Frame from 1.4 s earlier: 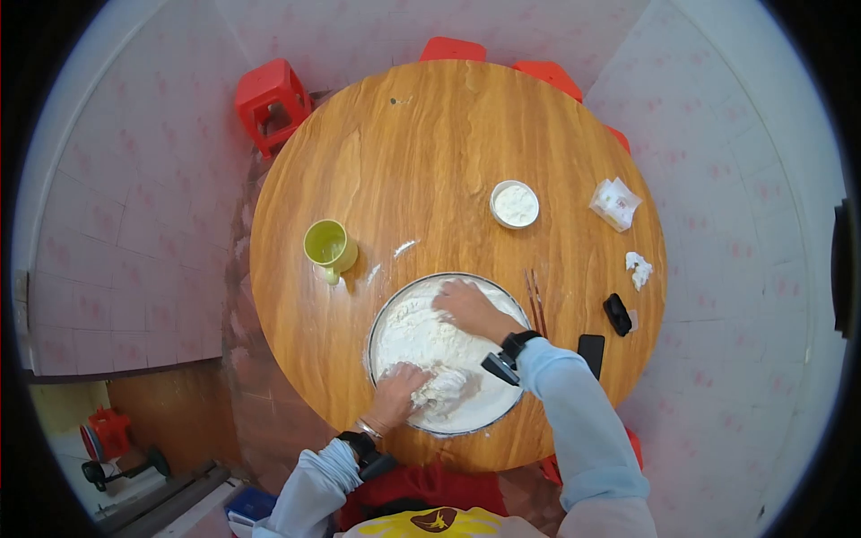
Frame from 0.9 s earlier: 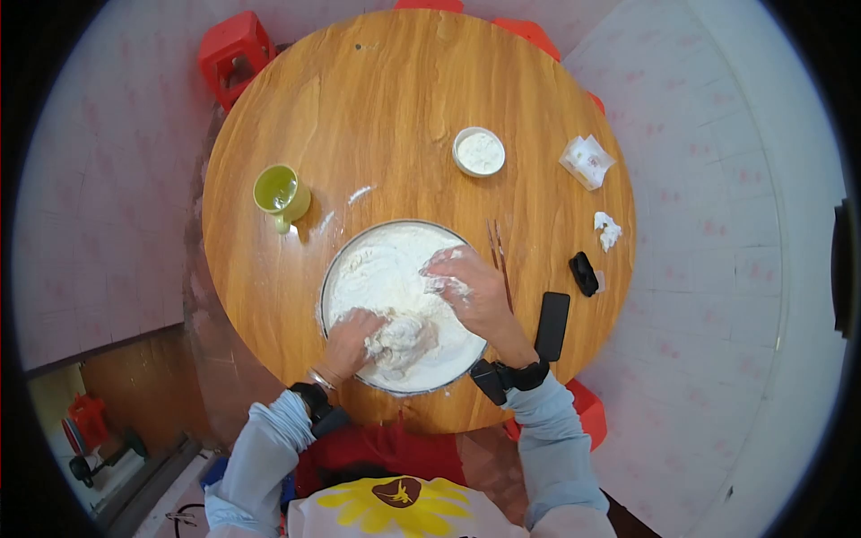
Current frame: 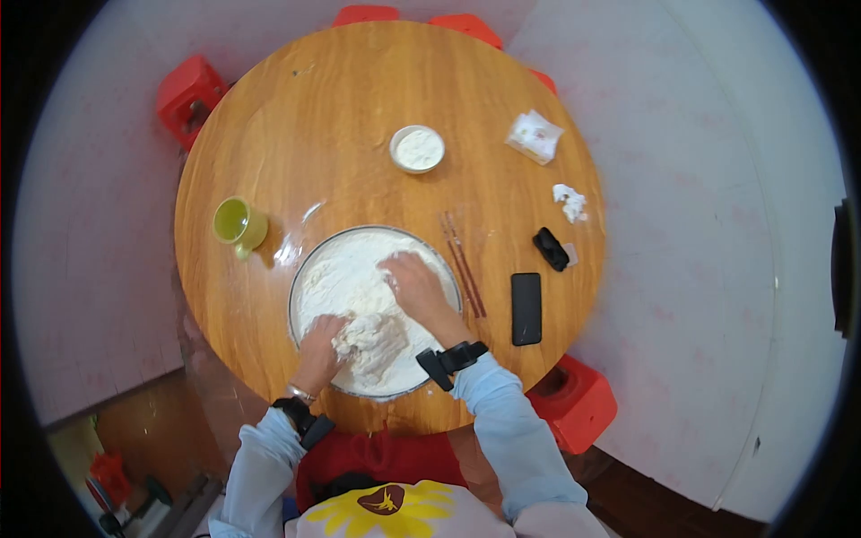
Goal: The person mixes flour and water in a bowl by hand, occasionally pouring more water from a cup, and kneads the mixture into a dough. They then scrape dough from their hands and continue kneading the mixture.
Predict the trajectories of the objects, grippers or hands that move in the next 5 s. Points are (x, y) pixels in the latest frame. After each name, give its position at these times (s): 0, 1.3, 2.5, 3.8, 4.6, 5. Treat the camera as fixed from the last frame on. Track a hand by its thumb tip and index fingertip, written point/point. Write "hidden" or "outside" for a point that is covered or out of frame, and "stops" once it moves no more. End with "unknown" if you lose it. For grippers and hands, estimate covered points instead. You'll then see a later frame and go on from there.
small crumpled white tissue: (576, 211) (576, 211) (573, 211) (391, 320) (368, 346) (336, 346)
left hand: (352, 350)/(348, 322) (334, 291)/(332, 283) (351, 281)/(348, 272) (381, 323)/(387, 311) (358, 357)/(359, 345) (343, 355)/(344, 346)
right hand: (387, 270)/(386, 263) (594, 252)/(592, 248) (575, 220)/(577, 220) (404, 316)/(389, 321) (377, 337)/(371, 339) (381, 330)/(374, 332)

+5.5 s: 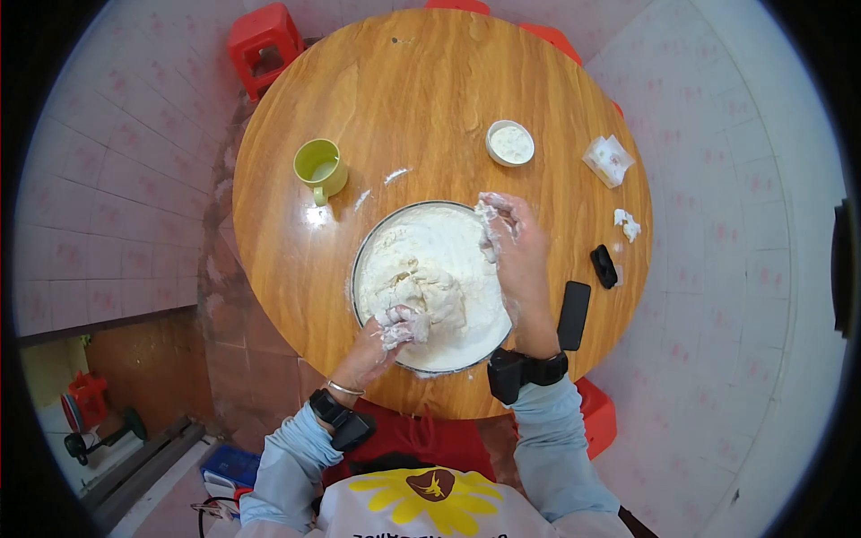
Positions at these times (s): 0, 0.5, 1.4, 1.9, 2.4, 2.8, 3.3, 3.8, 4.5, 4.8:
small crumpled white tissue: (417, 328) (450, 364) (441, 377) (445, 395) (417, 309) (480, 271) (473, 260) (275, 289) (278, 262) (280, 258)
left hand: (403, 327)/(408, 315) (429, 360)/(426, 347) (419, 379)/(426, 366) (428, 395)/(439, 385) (418, 309)/(421, 304) (483, 269)/(486, 270) (477, 261)/(477, 258) (271, 296)/(274, 293) (282, 278)/(280, 271) (396, 295)/(380, 275)
right hand: (486, 217)/(487, 200) (453, 223)/(456, 195) (454, 227)/(462, 197) (450, 248)/(457, 216) (526, 270)/(537, 250) (533, 344)/(535, 335) (527, 335)/(527, 326) (474, 318)/(472, 307) (477, 304)/(477, 295) (467, 267)/(468, 262)

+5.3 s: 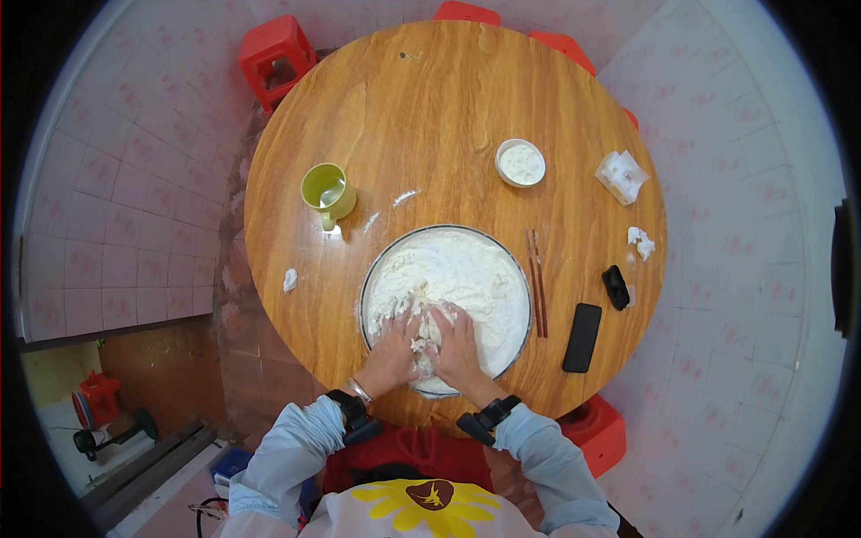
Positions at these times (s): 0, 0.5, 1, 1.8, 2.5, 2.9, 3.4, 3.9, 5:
lump of dough: (425, 334) (427, 325) (441, 307) (440, 303) (435, 293) (436, 295) (439, 299) stops
left hand: (431, 362)/(419, 310) (424, 326)/(422, 293) (432, 321)/(437, 279) (422, 318)/(429, 278) (415, 311)/(421, 270) (422, 316)/(424, 272) stops
right hand: (428, 340)/(436, 307) (435, 301)/(441, 285) (466, 295)/(470, 267) (472, 445)/(478, 427) (452, 431)/(468, 414) (476, 448)/(491, 423) (629, 508)/(641, 470) (444, 462)/(449, 437) (480, 466)/(488, 442)

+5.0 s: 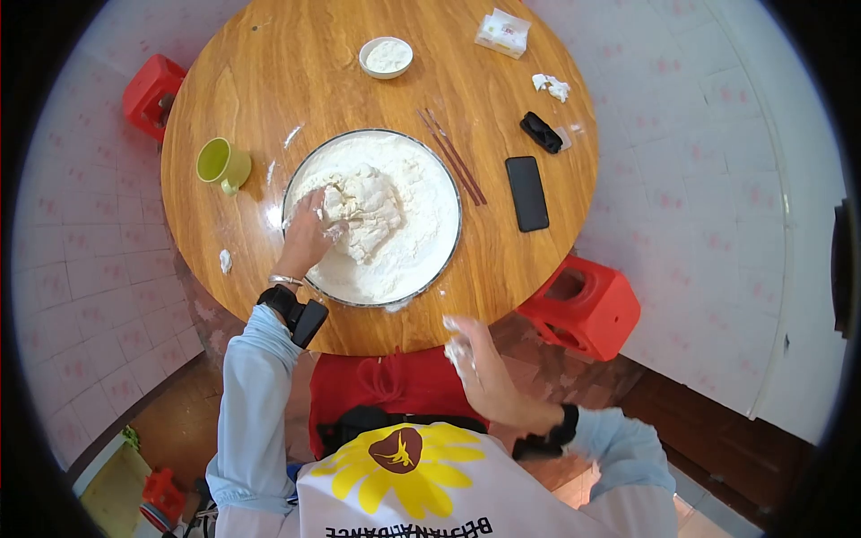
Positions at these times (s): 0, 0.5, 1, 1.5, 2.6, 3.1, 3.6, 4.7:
lump of dough: (361, 211) (359, 212) (358, 211) (355, 212) (341, 228) (340, 218) (346, 229) (373, 223)
left hand: (341, 226)/(323, 187) (342, 225)/(322, 188) (343, 228)/(321, 189) (351, 226)/(324, 189) (341, 246)/(336, 222) (342, 235)/(329, 203) (317, 238)/(302, 229) (395, 244)/(355, 193)
right hand: (450, 353)/(446, 321) (411, 287)/(413, 245) (523, 170)/(495, 98) (368, 163)/(369, 154) (343, 218)/(339, 200) (345, 183)/(346, 176) (320, 196)/(320, 194) (382, 208)/(385, 199)

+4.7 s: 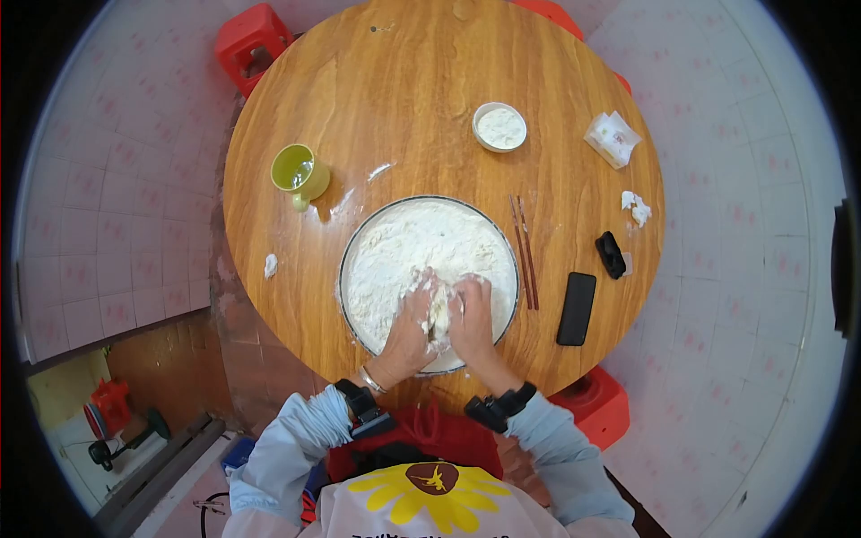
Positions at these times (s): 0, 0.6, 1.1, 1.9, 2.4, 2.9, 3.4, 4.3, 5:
lump of dough: (437, 309) (430, 305) (439, 294) (431, 299) (426, 319) (429, 293) (442, 274) (425, 274) (416, 296)
left hand: (449, 335)/(432, 277) (431, 315)/(431, 282) (438, 291)/(434, 262) (434, 325)/(432, 272) (419, 334)/(430, 291) (429, 296)/(430, 271) (435, 293)/(415, 260) (422, 264)/(419, 247) (411, 310)/(411, 276)
right hand: (450, 298)/(455, 289) (440, 296)/(446, 285) (467, 257)/(465, 255) (441, 265)/(444, 254) (414, 332)/(428, 311) (432, 282)/(440, 267) (473, 224)/(474, 218) (451, 246)/(447, 234) (418, 291)/(424, 271)

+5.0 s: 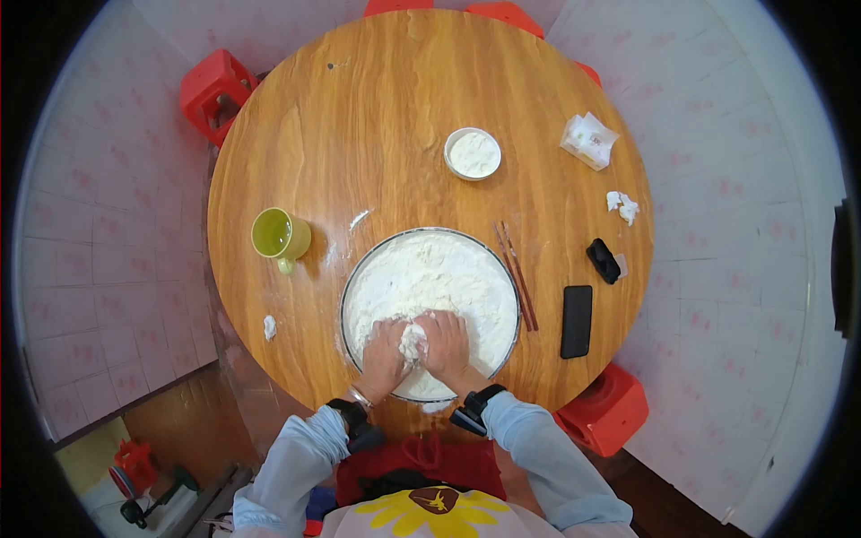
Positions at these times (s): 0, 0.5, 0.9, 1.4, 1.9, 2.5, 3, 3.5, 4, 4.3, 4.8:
lump of dough: (414, 343) (413, 317) (421, 330) (420, 357) (416, 331) (431, 329) (431, 333) (411, 362) (403, 357) (403, 331) (418, 323)
left hand: (412, 355)/(406, 323) (407, 314)/(392, 289) (412, 334)/(397, 302) (414, 372)/(411, 326) (418, 337)/(410, 311) (424, 351)/(401, 323) (413, 325)/(401, 307) (418, 373)/(408, 337) (404, 375)/(405, 347) (404, 346)/(398, 318) (400, 322)/(385, 297)
right hand: (415, 338)/(418, 318) (414, 284)/(416, 277) (432, 297)/(435, 293) (421, 349)/(423, 326) (418, 315)/(423, 306) (451, 273)/(451, 269) (456, 278)/(451, 284) (416, 350)/(427, 349) (400, 364)/(399, 336) (401, 323)/(400, 305) (449, 279)/(449, 269)

